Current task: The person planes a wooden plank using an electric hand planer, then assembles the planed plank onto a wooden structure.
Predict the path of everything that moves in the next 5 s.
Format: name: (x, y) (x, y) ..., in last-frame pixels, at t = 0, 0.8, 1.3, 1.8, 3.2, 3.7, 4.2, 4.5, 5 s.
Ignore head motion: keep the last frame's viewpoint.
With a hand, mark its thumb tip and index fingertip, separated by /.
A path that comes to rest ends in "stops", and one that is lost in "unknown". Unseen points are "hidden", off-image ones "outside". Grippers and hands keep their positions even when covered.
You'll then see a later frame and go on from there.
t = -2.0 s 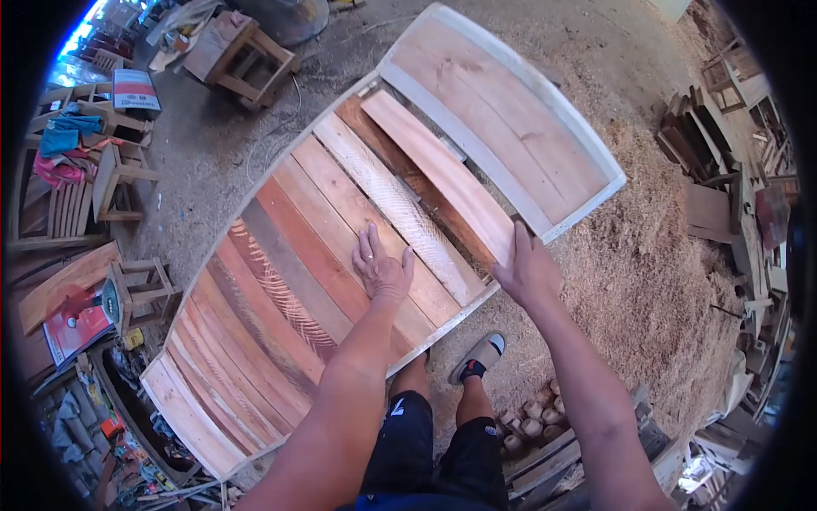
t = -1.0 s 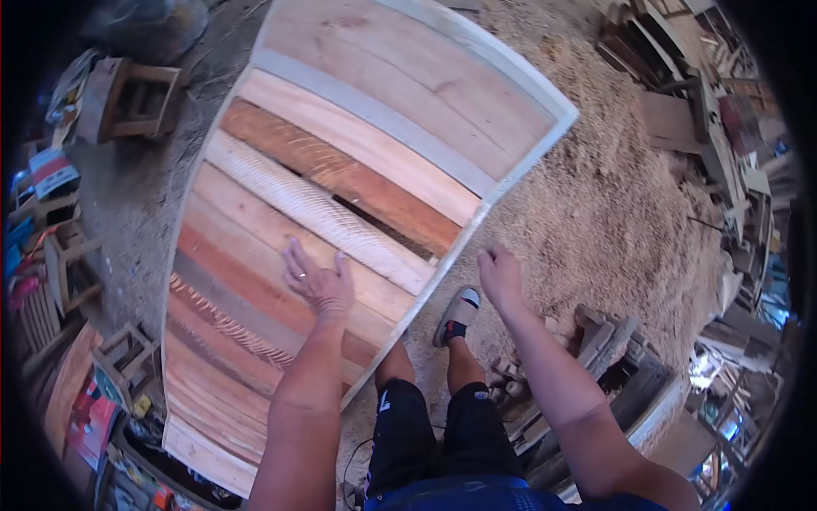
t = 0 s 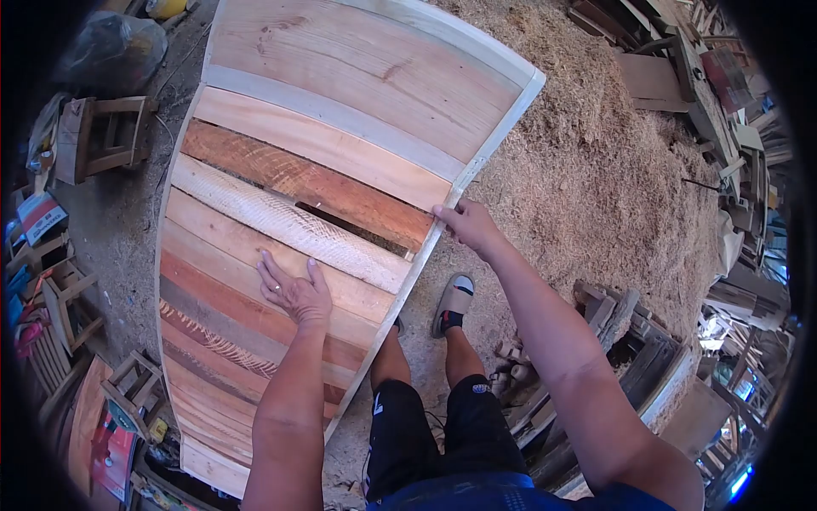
pale pink wooden plank: (324, 142) (324, 142) (324, 142) (324, 142) (324, 141) (327, 146) (347, 154) (469, 144) (322, 26)
right hand: (435, 210)/(443, 213) (433, 227)/(439, 221) (416, 219)/(430, 210) (378, 231)/(387, 198) (429, 197)/(443, 195) (447, 198)/(449, 200) (489, 242)/(492, 218) (728, 130)/(694, 106) (226, 76)/(243, 53)

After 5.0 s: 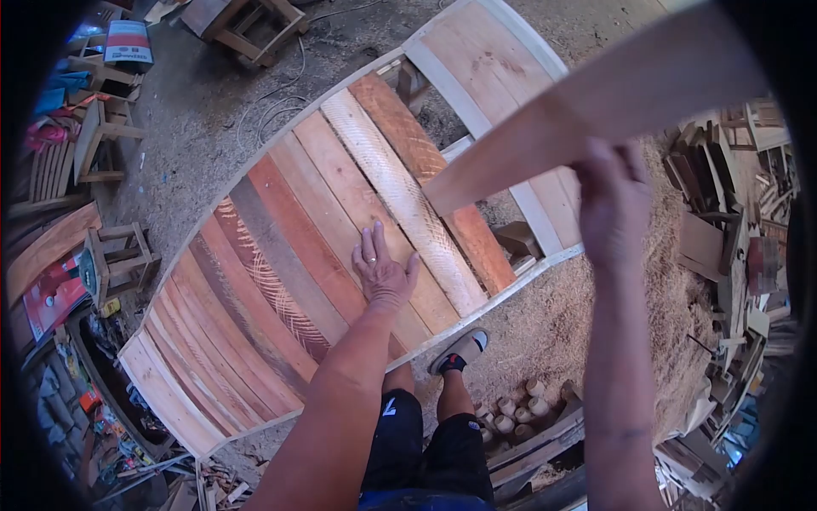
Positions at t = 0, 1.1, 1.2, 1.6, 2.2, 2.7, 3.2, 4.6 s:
pale pink wooden plank: (574, 115) (461, 152) (462, 144) (464, 146) (464, 141) (474, 139) (466, 154) (471, 156)
right hand: (596, 143)/(588, 126) (488, 169)/(506, 147) (500, 198)/(517, 174) (508, 253)/(532, 226) (511, 253)/(500, 226) (532, 245)/(533, 213) (521, 261)/(510, 225) (523, 263)/(537, 233)

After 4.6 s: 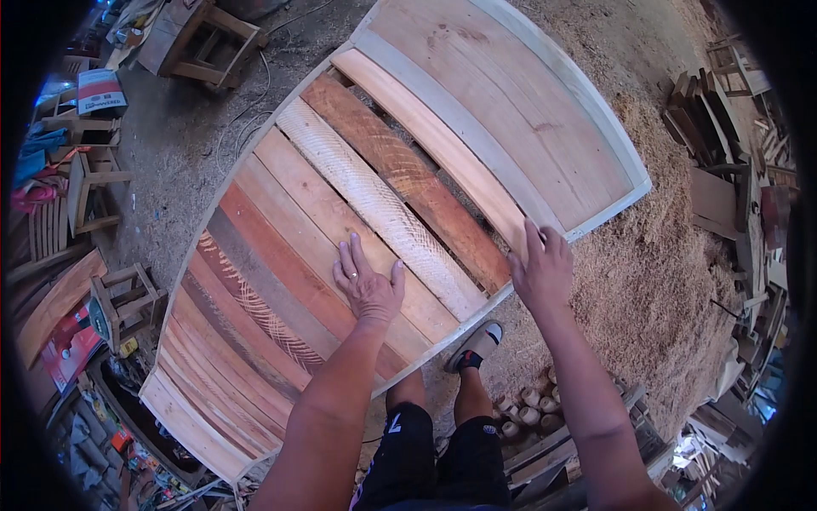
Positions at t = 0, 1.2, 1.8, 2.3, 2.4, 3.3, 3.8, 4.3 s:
pale pink wooden plank: (444, 143) (450, 158) (455, 160) (458, 160) (457, 159) (455, 152) (441, 141) (438, 137)
right hand: (520, 255)/(531, 220) (523, 269)/(522, 278) (525, 253)/(534, 269) (524, 265)/(539, 254) (523, 266)/(539, 249) (487, 228)/(500, 197) (463, 189)/(469, 155) (456, 185)/(465, 152)

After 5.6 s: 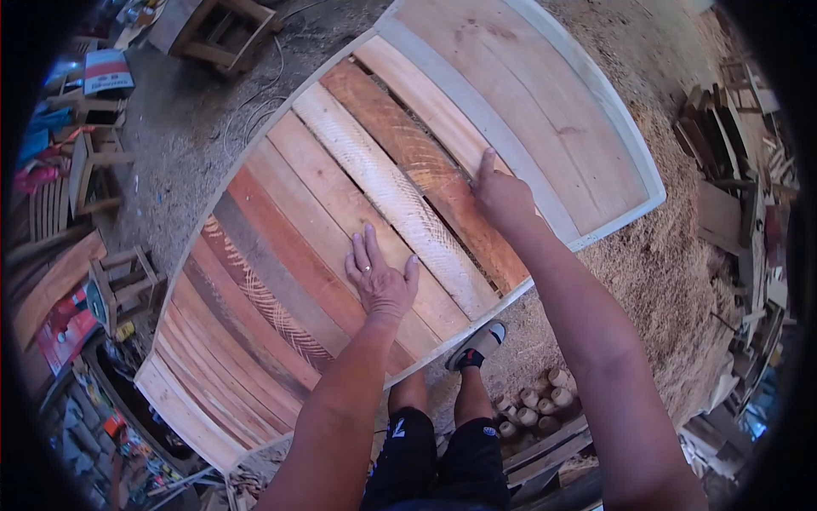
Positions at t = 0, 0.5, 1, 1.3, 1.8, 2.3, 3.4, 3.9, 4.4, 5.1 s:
pale pink wooden plank: (457, 130) (457, 131) (468, 141) (468, 141) (468, 141) (468, 141) (468, 141) (468, 141) (468, 141) (467, 148)
right hand: (479, 188)/(494, 150) (480, 185)/(495, 148) (547, 158)/(550, 137) (626, 115)/(635, 112) (625, 110)/(631, 128) stops

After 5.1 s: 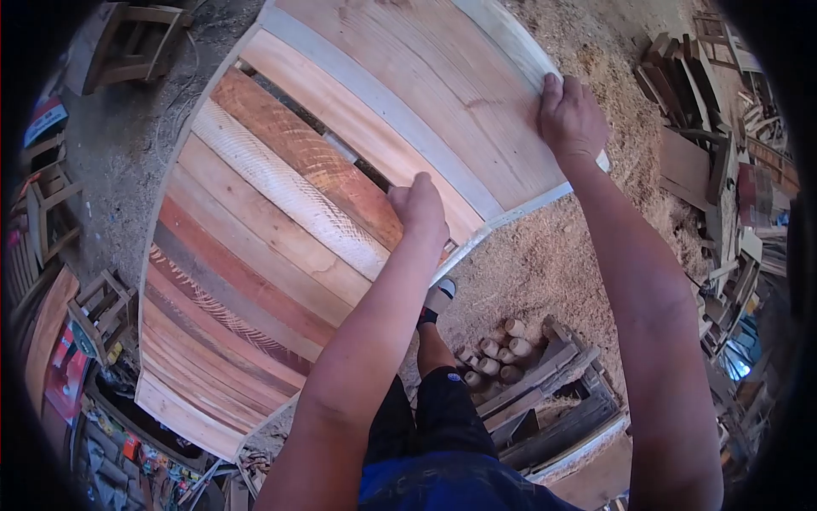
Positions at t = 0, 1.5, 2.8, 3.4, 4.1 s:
pale pink wooden plank: (370, 132) (405, 434) (515, 486) (515, 478) (508, 492)
left hand: (426, 176)/(415, 181) (407, 476)/(404, 455) (475, 504)/(461, 499) (480, 500)/(466, 485) (481, 508)/(473, 495)
right hand: (551, 75)/(564, 92) (427, 491)/(419, 472) outside outside outside

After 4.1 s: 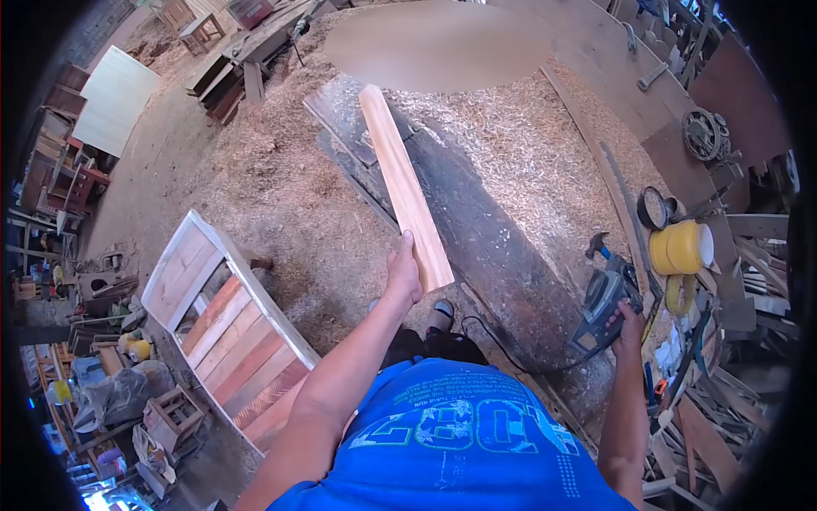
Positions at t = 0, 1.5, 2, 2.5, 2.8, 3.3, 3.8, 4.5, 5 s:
pale pink wooden plank: (405, 189) (414, 194) (410, 213) (415, 224) (410, 218) (404, 214) (411, 210) (429, 207) (424, 190)
electric hand planer: (605, 307) (462, 279) (404, 202) (380, 127) (375, 108) (450, 169) (592, 300) (605, 298) (605, 298)
left hand: (408, 230)/(420, 240) (424, 258)/(450, 260) (415, 279)/(437, 280) (409, 285)/(433, 293) (403, 285)/(428, 291) (404, 285)/(423, 302) (430, 274)/(434, 276) (460, 276)/(464, 282) (377, 311)/(378, 322)
right hand: (620, 299)/(622, 298) (489, 286)/(493, 281) (422, 183)/(425, 187) (381, 99)/(384, 101) (369, 78)/(372, 80) (460, 152)/(463, 156) (602, 293)/(605, 295) (634, 293)/(659, 281) (437, 255)/(460, 228)

